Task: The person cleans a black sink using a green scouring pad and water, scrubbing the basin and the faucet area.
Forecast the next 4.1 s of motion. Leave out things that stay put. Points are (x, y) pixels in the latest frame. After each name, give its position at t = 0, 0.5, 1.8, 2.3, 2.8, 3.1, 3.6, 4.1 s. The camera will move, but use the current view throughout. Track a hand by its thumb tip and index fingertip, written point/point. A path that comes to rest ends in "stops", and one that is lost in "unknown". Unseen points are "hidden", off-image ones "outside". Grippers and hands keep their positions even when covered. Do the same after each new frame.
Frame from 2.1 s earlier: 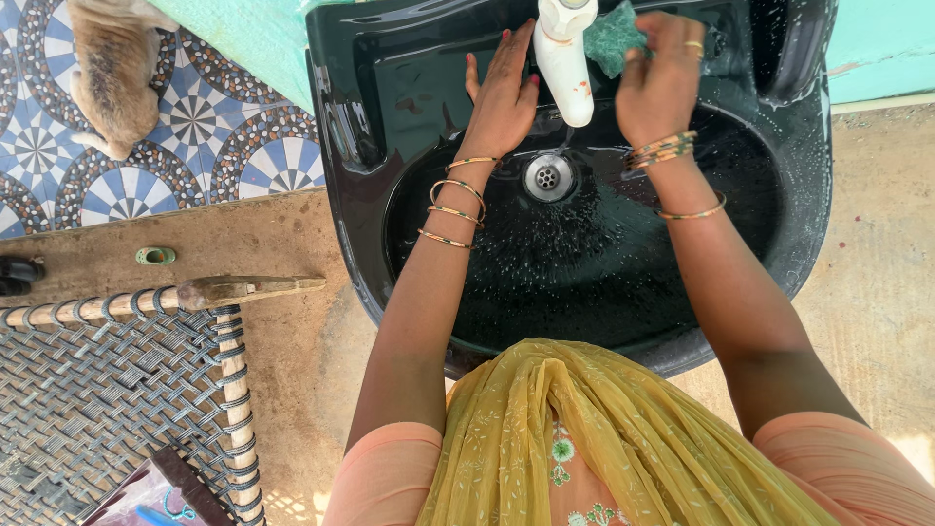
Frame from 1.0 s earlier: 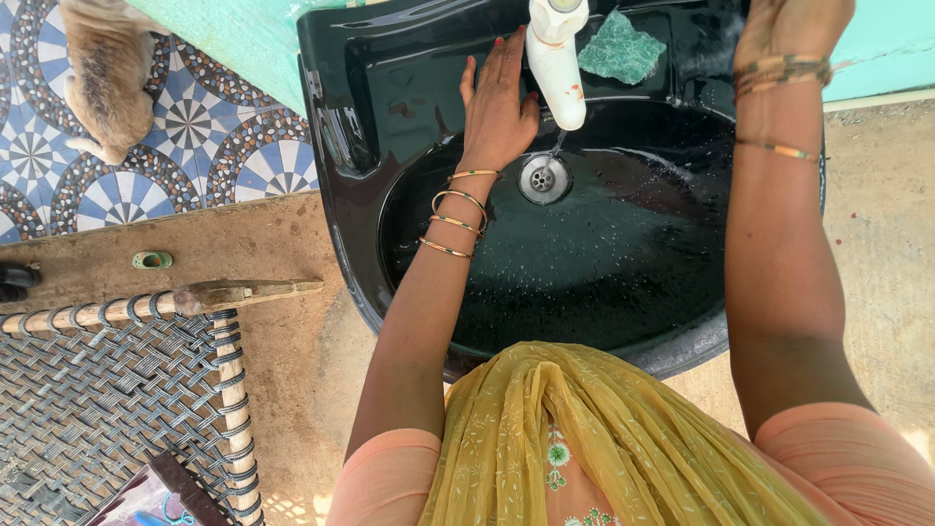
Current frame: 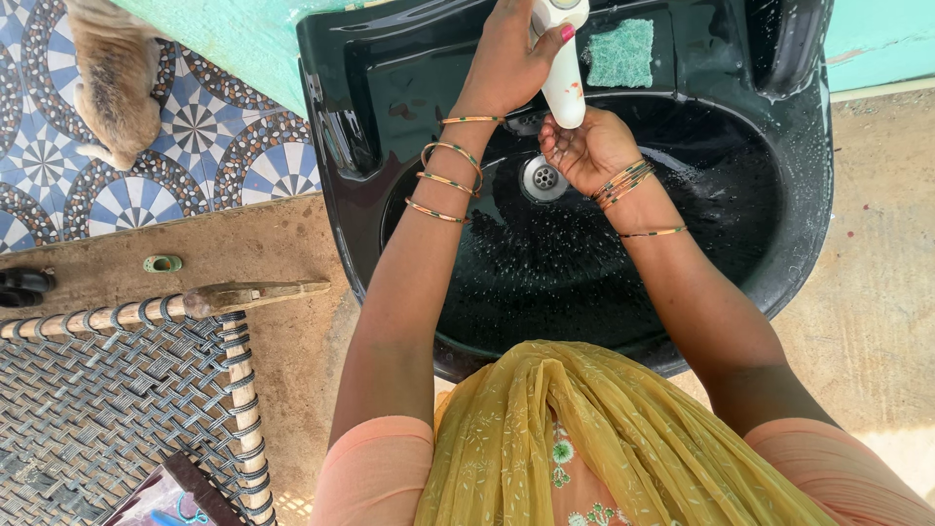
green scouring pad: (619, 54) (619, 54) (619, 54) (619, 54) (606, 55) (656, 28) (670, 33) (670, 33)
white plastic faucet: (561, 63) (563, 67) (551, 56) (551, 57) (554, 57) (553, 56) (541, 65) (549, 64)
left hand: (568, 28)/outside (586, 19)/outside (570, 73)/(523, 8) (566, 70)/(523, 11) (562, 65)/(525, 9) (558, 63)/(524, 11) (547, 53)/outside (567, 30)/outside
right hand: (569, 106)/(553, 115) (562, 111)/(544, 116) (658, 60)/(652, 61) outside (598, 80)/(599, 35) (625, 36)/(635, 20) (569, 77)/(540, 112) (574, 74)/(535, 108)

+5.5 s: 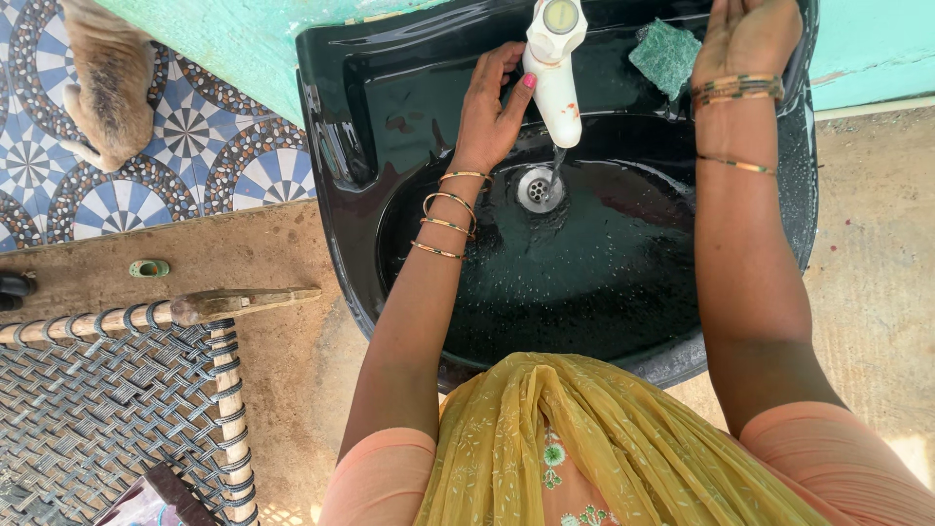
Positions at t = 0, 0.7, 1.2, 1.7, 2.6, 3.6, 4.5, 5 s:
green scouring pad: (665, 57) (665, 57) (665, 57) (665, 57) (665, 57) (589, 79) (654, 45) (669, 54)
left hand: (533, 77)/(525, 46) (541, 84)/(514, 30) (547, 86)/(525, 28) (542, 84)/(520, 29) (541, 84)/(517, 33) (540, 81)/(517, 33) (533, 77)/(516, 33) (551, 93)/(515, 29)
right hand: outside (578, 92)/(556, 102) (596, 106)/(585, 122) (717, 57)/(701, 57) outside (585, 96)/(582, 53) (655, 61)/(668, 16) (663, 68)/(663, 30)

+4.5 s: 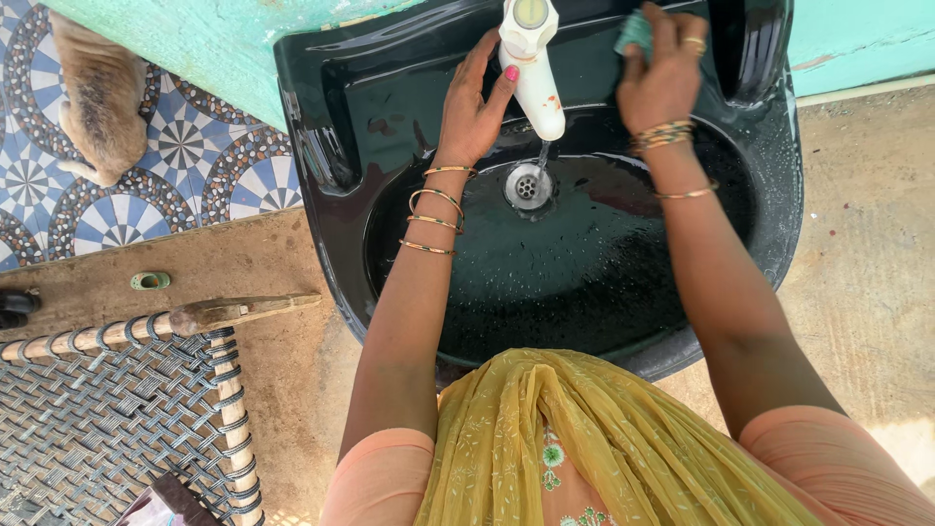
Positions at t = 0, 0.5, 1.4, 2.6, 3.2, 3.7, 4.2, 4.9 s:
green scouring pad: (637, 35) (652, 43) (599, 64) (664, 34) (566, 91) (605, 82) (676, 102) (642, 49)
left hand: (517, 73)/(498, 29) (535, 89)/(497, 25) (557, 35)/(532, 3) (425, 124)/(426, 89) (416, 111)/(418, 85) (428, 121)/(426, 93) (436, 130)/(429, 95) (446, 138)/(442, 75)
right hand: (640, 51)/(649, 6) (648, 58)/(645, 20) (537, 129)/(536, 71) (663, 46)/(675, 19) (530, 129)/(539, 108) (601, 104)/(608, 79) (662, 119)/(682, 101) (654, 49)/(652, 51)

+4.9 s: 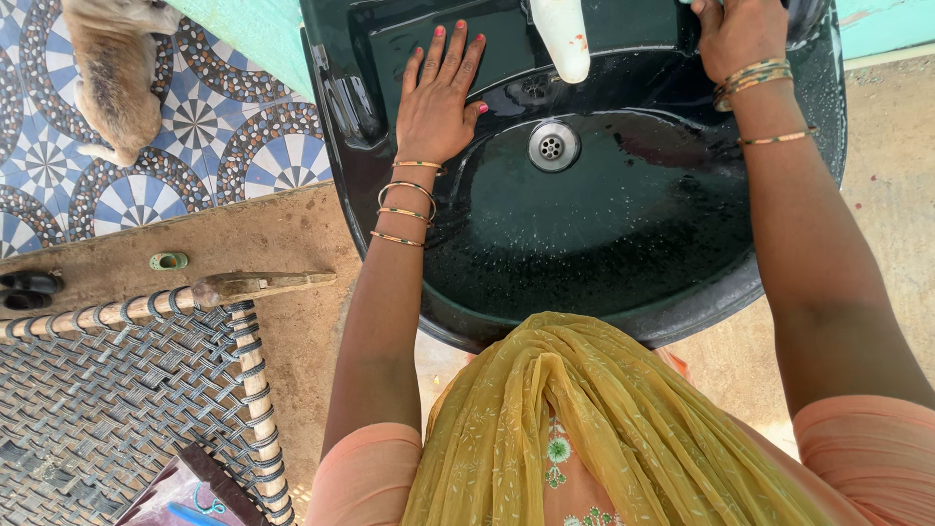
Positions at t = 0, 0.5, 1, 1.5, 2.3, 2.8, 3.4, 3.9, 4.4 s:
green scouring pad: (695, 4) outside outside (711, 23) (623, 20) (611, 17) (681, 10) outside (781, 14)
left hand: (482, 107)/(481, 37) (482, 105)/(481, 31) (488, 109)/(487, 35) (497, 118)/(495, 43) (503, 113)/(493, 46) (499, 114)/(493, 54) (488, 107)/(492, 62) (485, 103)/(487, 66) (478, 96)/(480, 69)
right hand: (709, 4)/(707, 7) (705, 5)/outside outside (714, 33)/(709, 16) (617, 34)/(611, 8) (605, 28)/outside (677, 23)/outside (693, 6)/outside (772, 37)/(790, 6)

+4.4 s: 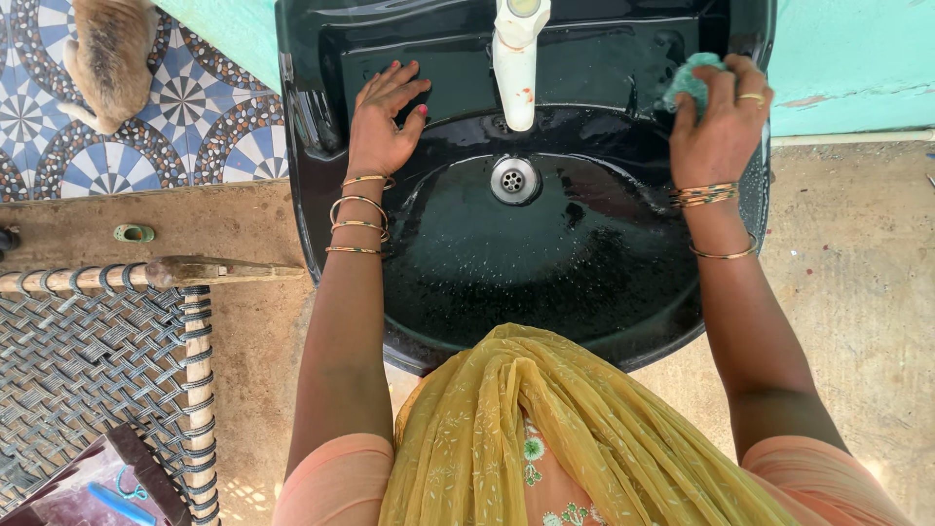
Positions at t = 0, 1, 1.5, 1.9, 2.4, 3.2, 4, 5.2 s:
green scouring pad: (694, 82) (726, 35) (742, 11) (720, 92) (713, 30) (740, 25) (646, 53) (704, 139)
right hand: (687, 101)/(701, 76) outside (721, 1)/outside (695, 106)/(705, 83) (693, 46)/(710, 13) (729, 26)/outside (631, 76)/(636, 44) (697, 152)/(701, 129)

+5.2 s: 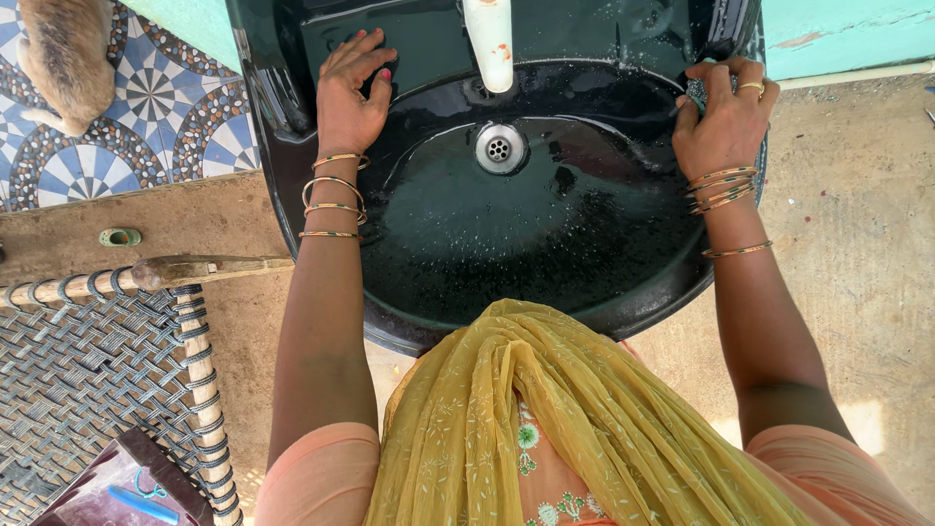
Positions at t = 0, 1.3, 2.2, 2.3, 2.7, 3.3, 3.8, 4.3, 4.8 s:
green scouring pad: (700, 92) (541, 47) (492, 97) (468, 101) (425, 113) (424, 106) (472, 98) (357, 157) (338, 193)
left hand: (384, 72)/(393, 52) (415, 97)/(397, 47) (415, 106)/(398, 45) (409, 115)/(396, 51) (344, 182)/(346, 127) (341, 178)/(337, 119) (331, 180)/(323, 115) (346, 191)/(320, 118) (301, 159)/(300, 112)
right hand: (693, 107)/(696, 81) (512, 89)/(515, 60) (491, 116)/(502, 85) (479, 119)/(483, 86) (432, 127)/(437, 100) (429, 125)/(437, 92) (464, 111)/(477, 90) (374, 168)/(366, 146) (354, 203)/(330, 170)

